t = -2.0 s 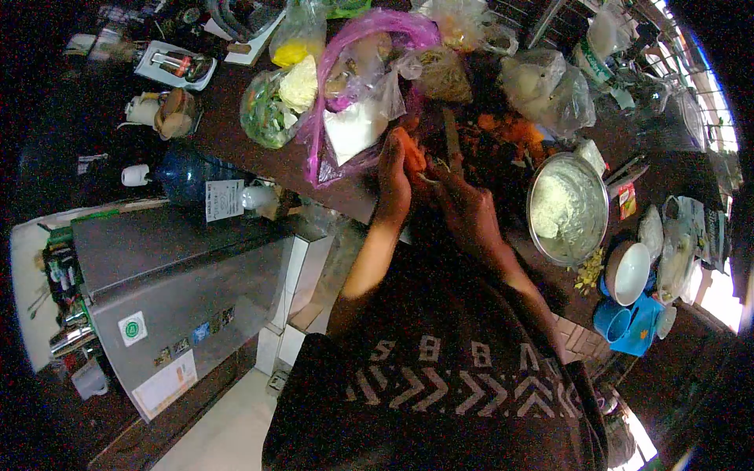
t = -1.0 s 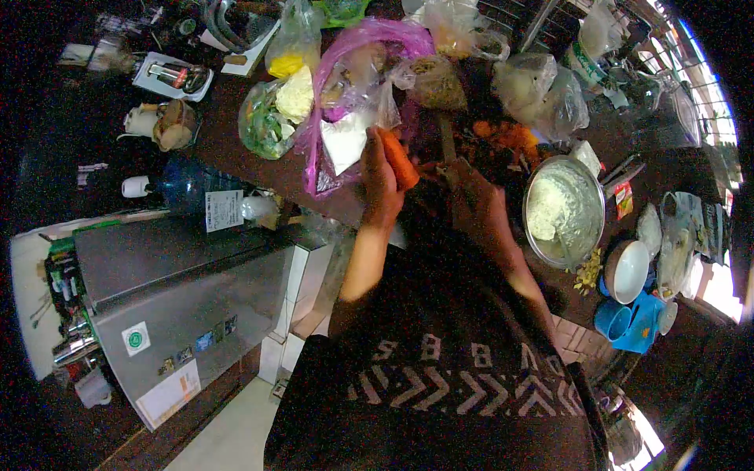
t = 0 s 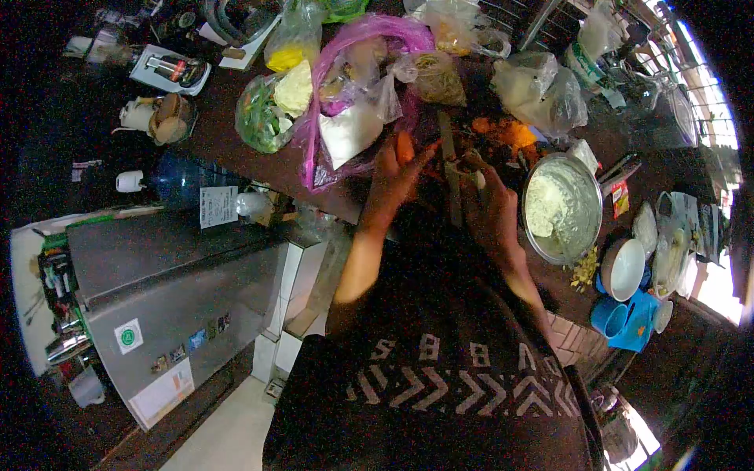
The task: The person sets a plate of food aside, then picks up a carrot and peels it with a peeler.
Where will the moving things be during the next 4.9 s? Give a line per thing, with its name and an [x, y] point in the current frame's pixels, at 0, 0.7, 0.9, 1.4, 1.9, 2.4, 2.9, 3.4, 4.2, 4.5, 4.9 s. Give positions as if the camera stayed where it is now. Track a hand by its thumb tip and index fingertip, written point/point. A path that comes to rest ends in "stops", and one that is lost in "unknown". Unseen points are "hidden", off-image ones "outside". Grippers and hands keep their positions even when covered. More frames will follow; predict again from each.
Y-shaped vegetable peeler: [464, 172] [431, 158] [428, 158] [426, 186] [438, 175] [453, 179] [461, 176] [454, 176] [448, 175] [448, 184] [443, 177]
left hand: [432, 153]/[411, 140] [414, 143]/[423, 125] [411, 143]/[419, 122] [389, 135]/[393, 123] [412, 146]/[405, 136] [433, 157]/[401, 122] [449, 161]/[416, 120] [437, 179]/[423, 132] [435, 161]/[425, 138] [439, 175]/[426, 147] [436, 179]/[421, 148]
right hand: [467, 180]/[471, 156] [442, 168]/[437, 147] [437, 168]/[433, 146] [438, 203]/[431, 175] [457, 192]/[456, 168] [456, 192]/[460, 161] [458, 190]/[465, 159] [454, 195]/[460, 157] [446, 197]/[453, 159] [446, 198]/[452, 162] [443, 198]/[447, 161]

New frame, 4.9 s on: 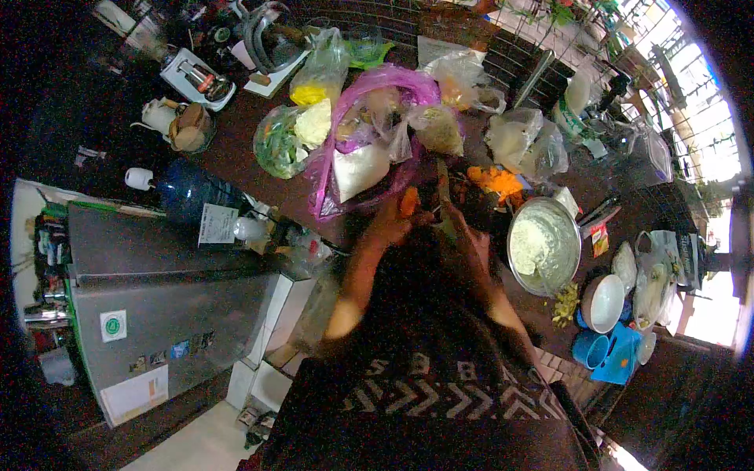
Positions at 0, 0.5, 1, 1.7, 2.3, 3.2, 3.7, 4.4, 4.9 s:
left hand: [432, 218]/[420, 190] [431, 213]/[422, 202] [428, 212]/[417, 195] [423, 199]/[418, 195] [417, 207]/[411, 183] [425, 196]/[407, 198] [409, 173]/[411, 187] [390, 177]/[407, 175] [393, 178]/[408, 172]
right hand: [438, 234]/[444, 201] [440, 230]/[451, 198] [445, 226]/[456, 196] [448, 222]/[459, 194] [449, 227]/[459, 202] [443, 226]/[442, 203] [436, 230]/[429, 211] [436, 227]/[430, 204] [442, 222]/[434, 199]

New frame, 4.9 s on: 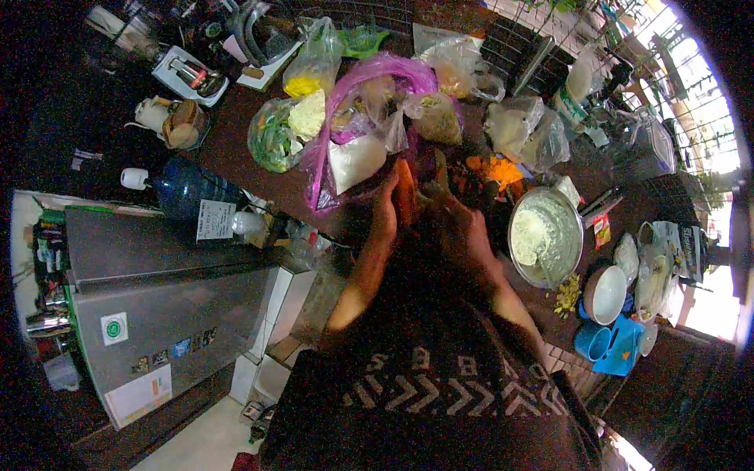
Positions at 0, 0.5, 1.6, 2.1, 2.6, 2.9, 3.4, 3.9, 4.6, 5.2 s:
orange carrot: [405, 191] [416, 183] [395, 186] [390, 183] [389, 187] [390, 188] [391, 188] [388, 197] [397, 194] [371, 183]
Y-shaped vegetable peeler: [428, 200] [428, 178] [408, 191] [400, 192] [402, 194] [404, 193] [405, 195] [408, 209] [429, 213] [438, 202]
left hand: [390, 169]/[405, 162] [407, 176]/[417, 159] [385, 180]/[397, 185] [379, 174]/[389, 182] [383, 178]/[391, 189] [379, 177]/[389, 186] [383, 180]/[391, 187] [364, 173]/[381, 177] [358, 157]/[383, 168] [320, 151]/[346, 160]
right hand: [441, 213]/[432, 190] [441, 198]/[432, 178] [418, 216]/[413, 194] [404, 213]/[399, 191] [409, 219]/[404, 199] [410, 221]/[406, 201] [408, 217]/[403, 198] [417, 231]/[408, 212] [436, 234]/[426, 214] [445, 225]/[434, 207]

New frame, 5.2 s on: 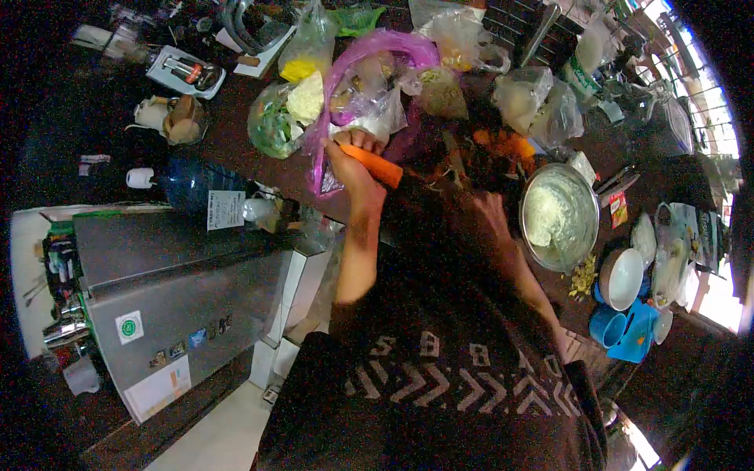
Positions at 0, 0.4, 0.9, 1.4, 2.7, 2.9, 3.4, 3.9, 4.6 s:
orange carrot: [372, 165] [391, 181] [397, 173] [391, 179] [406, 188] [407, 190] [410, 194] [412, 198] [389, 174]
Y-shaped vegetable peeler: [445, 181] [437, 183] [410, 183] [420, 193] [458, 182] [460, 182] [458, 182] [462, 184] [414, 187]
left hand: [318, 135]/[345, 143] [345, 138]/[371, 153] [368, 135]/[388, 153] [348, 140]/[371, 154] [441, 167]/[435, 160] [443, 175]/[440, 164] [439, 173]/[437, 167] [419, 146]/[421, 154] [361, 142]/[385, 147]
right hand: [454, 205]/[441, 187] [449, 196]/[441, 180] [440, 199]/[431, 185] [434, 212]/[424, 197] [464, 196]/[468, 169] [464, 200]/[469, 171] [464, 200]/[466, 169] [464, 194]/[469, 166] [431, 203]/[427, 177]

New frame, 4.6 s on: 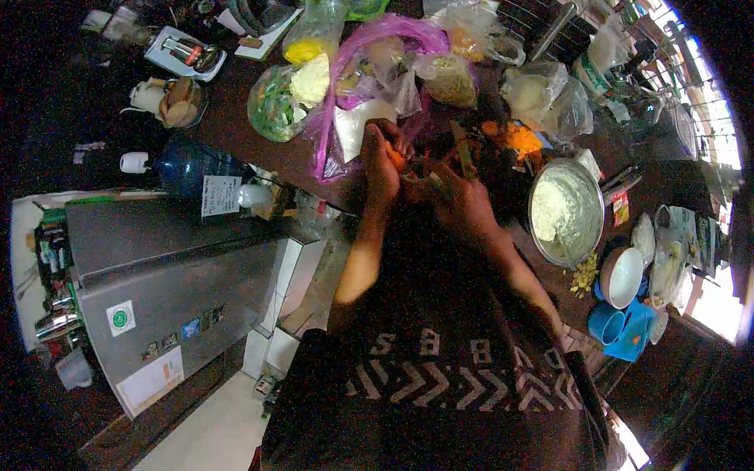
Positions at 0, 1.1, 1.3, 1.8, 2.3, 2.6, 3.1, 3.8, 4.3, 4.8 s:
orange carrot: [397, 160] [397, 158] [398, 162] [400, 159] [405, 169] [404, 166] [388, 157] [397, 195] [399, 217] [402, 220]
Y-shaped vegetable peeler: [421, 175] [415, 169] [417, 175] [418, 170] [427, 188] [428, 186] [447, 167] [443, 171] [459, 175] [462, 174]
left hand: [370, 126]/[393, 132] [369, 122]/[391, 133] [364, 123]/[388, 138] [363, 122]/[388, 133] [359, 124]/[384, 135] [348, 122]/[375, 130] [324, 117]/[351, 126] [400, 128]/[400, 133] [438, 158]/[436, 154] [448, 167]/[439, 165]
right hand: [437, 192]/[434, 166] [437, 187]/[422, 162] [440, 189]/[428, 168] [438, 190]/[423, 165] [457, 204]/[446, 190] [457, 204]/[447, 192] [452, 177]/[450, 155] [444, 185]/[457, 159] [461, 187]/[477, 165] [461, 187]/[475, 165]

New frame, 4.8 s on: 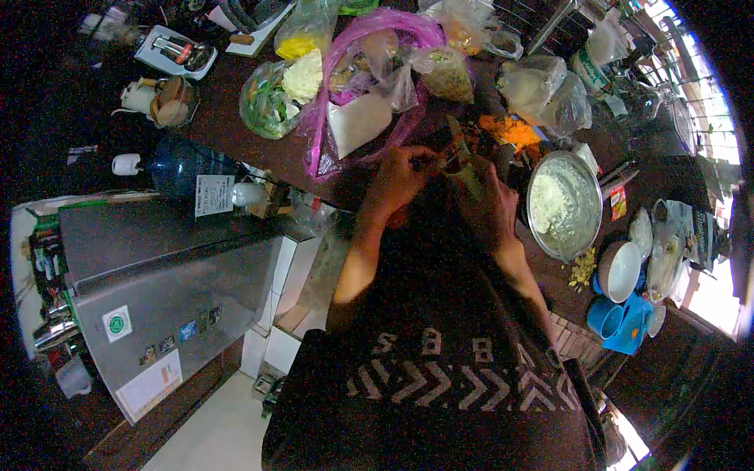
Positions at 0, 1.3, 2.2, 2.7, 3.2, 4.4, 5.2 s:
orange carrot: [398, 217] [429, 154] [397, 160] [379, 147] [381, 148] [389, 140] [393, 144]
Y-shaped vegetable peeler: [459, 170] [451, 162] [444, 172] [423, 176] [413, 171] [418, 164] [425, 164]
left hand: [444, 162]/[436, 160] [427, 161]/[444, 154] [401, 150]/[389, 148] [353, 111]/[371, 120] [359, 116]/[374, 126] [369, 114]/[384, 123] [373, 113]/[389, 127]
right hand: [458, 183]/[472, 161] [451, 169]/[452, 142] [449, 184]/[446, 157] [441, 199]/[429, 173] [437, 188]/[425, 171] [435, 180]/[428, 145] [433, 174]/[428, 177]

